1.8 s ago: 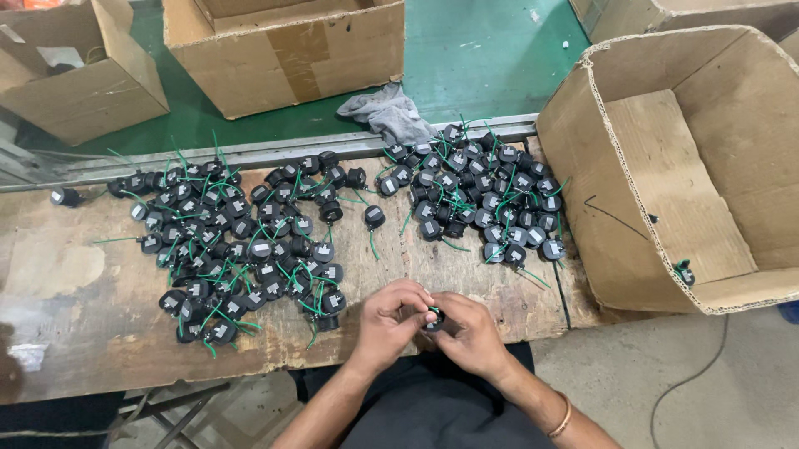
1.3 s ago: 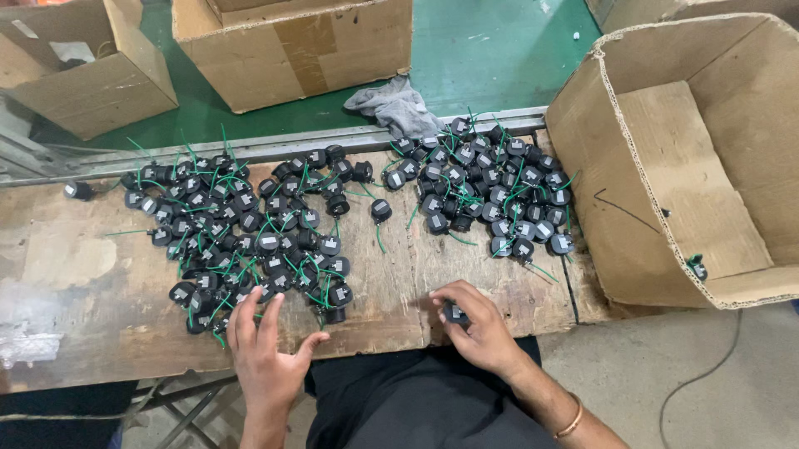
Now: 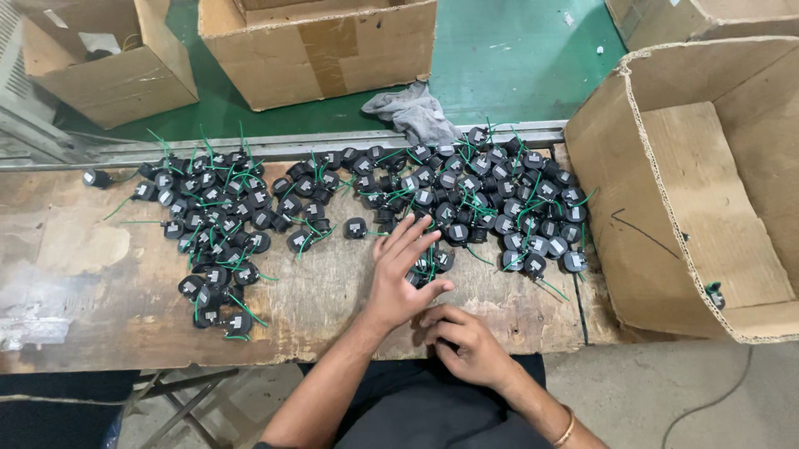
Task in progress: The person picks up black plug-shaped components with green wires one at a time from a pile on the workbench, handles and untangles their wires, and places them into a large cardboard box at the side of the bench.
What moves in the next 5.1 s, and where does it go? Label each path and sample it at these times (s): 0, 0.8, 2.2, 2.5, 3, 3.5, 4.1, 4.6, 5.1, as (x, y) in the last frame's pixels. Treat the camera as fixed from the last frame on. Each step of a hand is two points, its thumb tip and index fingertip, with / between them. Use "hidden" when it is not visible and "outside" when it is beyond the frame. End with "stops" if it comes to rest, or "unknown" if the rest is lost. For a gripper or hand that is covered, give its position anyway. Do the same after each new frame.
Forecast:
black plug component with green wire: hidden (432, 346) hidden hidden hidden hidden hidden hidden (453, 336)
black plug component with green wire: (96, 178) (96, 178) hidden (134, 172) hidden hidden hidden hidden hidden
pile of black plug components: (231, 224) (237, 207) (218, 199) (218, 199) (274, 220) (308, 230) (299, 219) (299, 231) (293, 222)
left hand: (454, 285)/(435, 233) (292, 257)/(259, 237) (147, 139)/(78, 126) (169, 148)/(138, 131) (264, 217)/(238, 199) (264, 220)/(245, 208) (260, 178)/(246, 148) (258, 241)/(237, 219) (292, 318)/(284, 304)
right hand: (438, 341)/(430, 340) (423, 346)/(415, 342) (407, 350)/(399, 347) (406, 348)/(398, 346) (410, 348)/(401, 345) (411, 350)/(404, 345) (407, 350)/(398, 346) (406, 351)/(400, 346) (436, 337)/(435, 336)

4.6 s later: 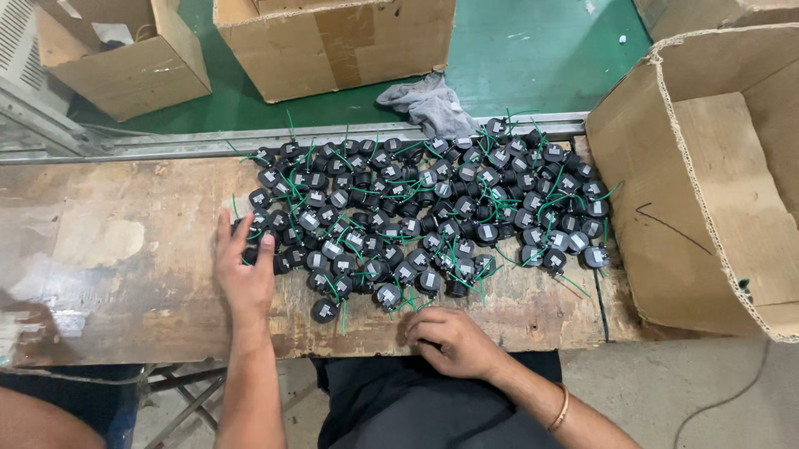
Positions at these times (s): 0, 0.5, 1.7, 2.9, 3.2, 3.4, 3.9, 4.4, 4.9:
black plug component with green wire: hidden (468, 332) (436, 347) (478, 293) (467, 306) (475, 306) hidden hidden hidden
black plug component with green wire: (325, 309) (325, 309) (325, 309) (325, 309) (344, 290) (343, 291) (442, 354) (436, 355) (468, 356)
left hand: (271, 235)/(250, 213) (306, 312)/(298, 298) (426, 349)/(429, 339) (325, 315)/(331, 297) (344, 309)/(354, 298) (342, 304)/(344, 299) (436, 314)/(438, 305) (428, 331)/(405, 324) (314, 297)/(315, 284)
right hand: (420, 346)/(414, 341) (450, 333)/(450, 331) (431, 362)/(423, 327) (458, 305)/(469, 255) (455, 309)/(442, 297) (461, 307)/(452, 301) (418, 357)/(419, 313) (412, 350)/(424, 332) (422, 348)/(444, 333)

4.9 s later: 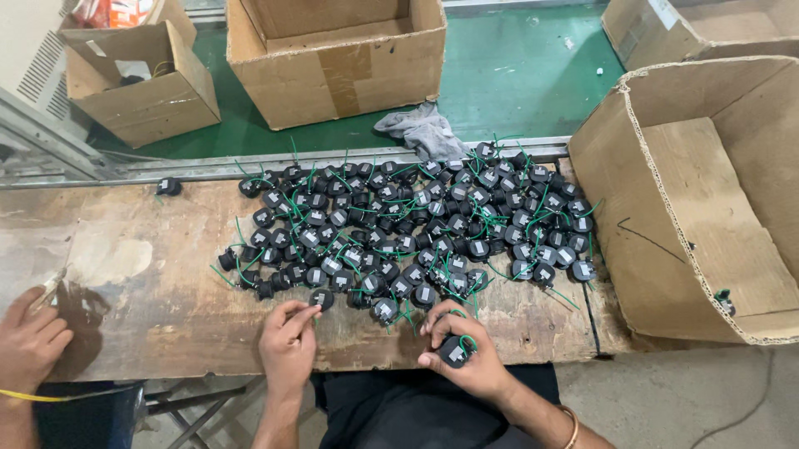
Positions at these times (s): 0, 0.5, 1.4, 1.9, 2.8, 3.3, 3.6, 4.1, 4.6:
black plug component with green wire: (454, 350) (445, 358) (474, 332) (487, 326) (471, 337) (474, 337) (471, 348) (486, 333) (488, 330)
black plug component with green wire: (321, 299) (421, 345) (450, 322) (465, 312) (452, 320) (454, 320) (451, 333) (466, 316) (470, 315)
black plug component with green wire: hidden hidden hidden (319, 291) (425, 330) (428, 337) (429, 346) (441, 335) (445, 334)
left hand: (313, 315)/(315, 302) (416, 319)/(413, 312) (343, 293)/(351, 273) (315, 287)/(316, 278) (429, 335)/(407, 323) (413, 343)/(412, 330) (425, 337)/(410, 331) (359, 322)/(356, 299) (329, 313)/(327, 297)
right hand: (419, 363)/(440, 348) (412, 370)/(412, 321) (435, 339)/(435, 313) (457, 331)/(452, 302) (436, 346)/(437, 313) (439, 348)/(439, 314) (435, 360)/(434, 331) (458, 345)/(453, 310) (463, 341)/(457, 307)

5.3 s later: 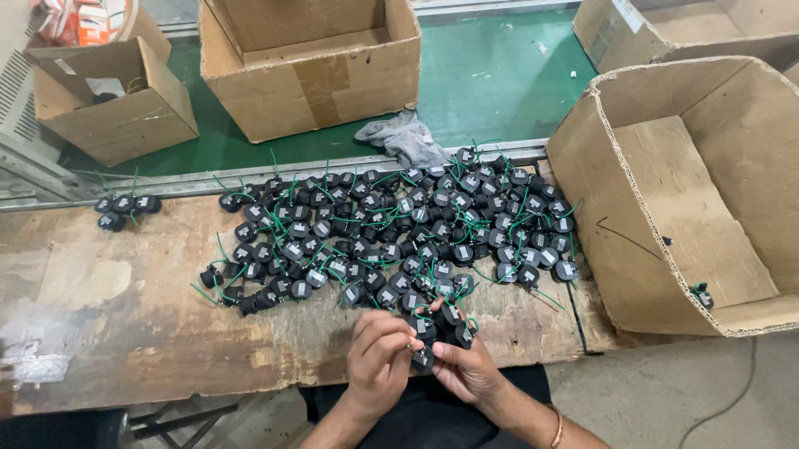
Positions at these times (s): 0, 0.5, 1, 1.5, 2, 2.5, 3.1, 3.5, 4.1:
black plug component with green wire: (463, 335) (477, 334) (475, 344) (769, 202) hidden hidden hidden hidden hidden
black plug component with green wire: (448, 316) (469, 313) (469, 321) (758, 169) hidden hidden hidden hidden hidden
black plug component with green wire: (422, 328) (442, 315) (436, 324) (712, 180) hidden hidden hidden hidden hidden
black plug component with green wire: (423, 357) (430, 344) (428, 350) (688, 203) hidden hidden hidden hidden hidden
black plug component with green wire: (369, 324) (369, 324) (369, 325) (369, 326) (347, 326) (347, 326) (347, 326) (347, 326) (336, 333)
black plug component with green wire: hidden hidden hidden hidden hidden (433, 287) (433, 240) (433, 253) (439, 241)
left hand: (423, 341)/(410, 338) (412, 360)/(401, 348) (416, 342)/(400, 329) (348, 350)/(371, 330) (338, 313)/(345, 305) (421, 262)/(420, 259) (430, 245)/(415, 234) (431, 244)/(415, 236) (344, 351)/(340, 327)
right hand: (437, 350)/(437, 307) (446, 340)/(458, 302) (439, 348)/(450, 311) (710, 200)/(750, 160) (667, 195)/(677, 167) (462, 294)/(458, 238) (423, 256)/(425, 242) (421, 267)/(420, 241) (424, 252)/(420, 234)

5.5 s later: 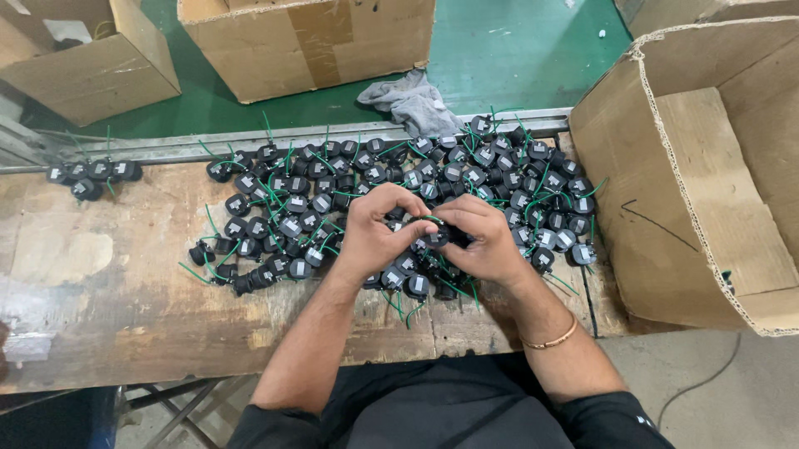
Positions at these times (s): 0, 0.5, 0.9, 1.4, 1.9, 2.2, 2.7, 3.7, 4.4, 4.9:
black plug component with green wire: (433, 233) (486, 208) (492, 210) (470, 218) hidden hidden hidden hidden hidden hidden
black plug component with green wire: hidden hidden (397, 239) (423, 238) (438, 245) (440, 245) (438, 242) (519, 217) (448, 260) (462, 246)
black plug component with green wire: hidden hidden hidden hidden hidden hidden hidden (431, 230) (421, 259) (434, 238)
left hand: (434, 229)/(416, 215) (398, 248)/(402, 240) (393, 232)/(397, 223) (409, 228)/(406, 223) (415, 227)/(417, 220) (405, 231)/(417, 224) (437, 233)/(423, 225) (429, 219)/(431, 213) (417, 232)/(426, 227) (421, 236)/(415, 223)
right hand: (434, 241)/(436, 218) (459, 214)/(462, 191) (456, 223)/(469, 192) (439, 246)/(448, 199) (429, 266)/(438, 226) (433, 269)/(440, 227) (429, 260)/(439, 222) (488, 220)/(501, 198) (424, 277)/(418, 238) (432, 257)/(431, 222)

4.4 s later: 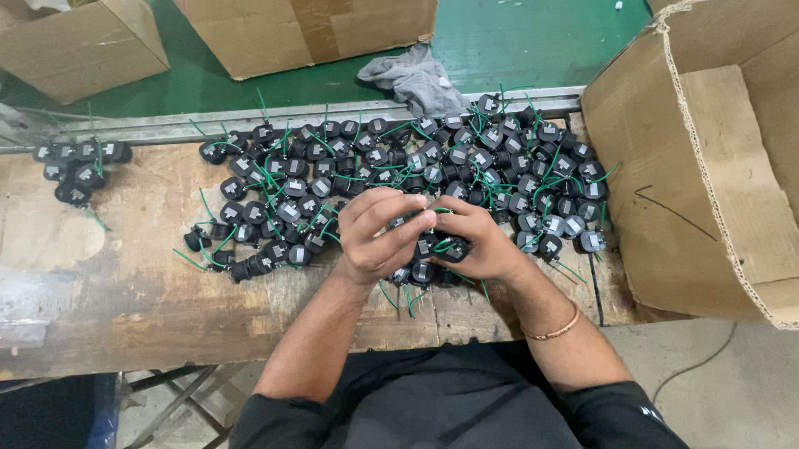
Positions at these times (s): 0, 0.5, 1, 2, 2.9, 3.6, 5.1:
black plug component with green wire: (452, 247) (466, 232) (460, 235) (510, 203) (490, 209) (485, 216) (486, 225)
black plug component with green wire: (424, 246) (437, 224) (434, 225) (493, 183) (468, 189) (463, 199) (467, 210)
black plug component with green wire: hidden hidden hidden hidden (444, 218) (440, 225) (444, 238)
left hand: (420, 218)/(431, 213) (424, 222)/(419, 209) (440, 216)/(421, 200) (395, 184)/(392, 180) (443, 221)/(437, 208) (441, 208)/(424, 208) unknown
right hand: (427, 263)/(421, 224) (435, 243)/(435, 207) (430, 240)/(432, 206) (494, 206)/(481, 164) (451, 218)/(457, 181) (455, 227)/(450, 193) (466, 251)/(448, 212)

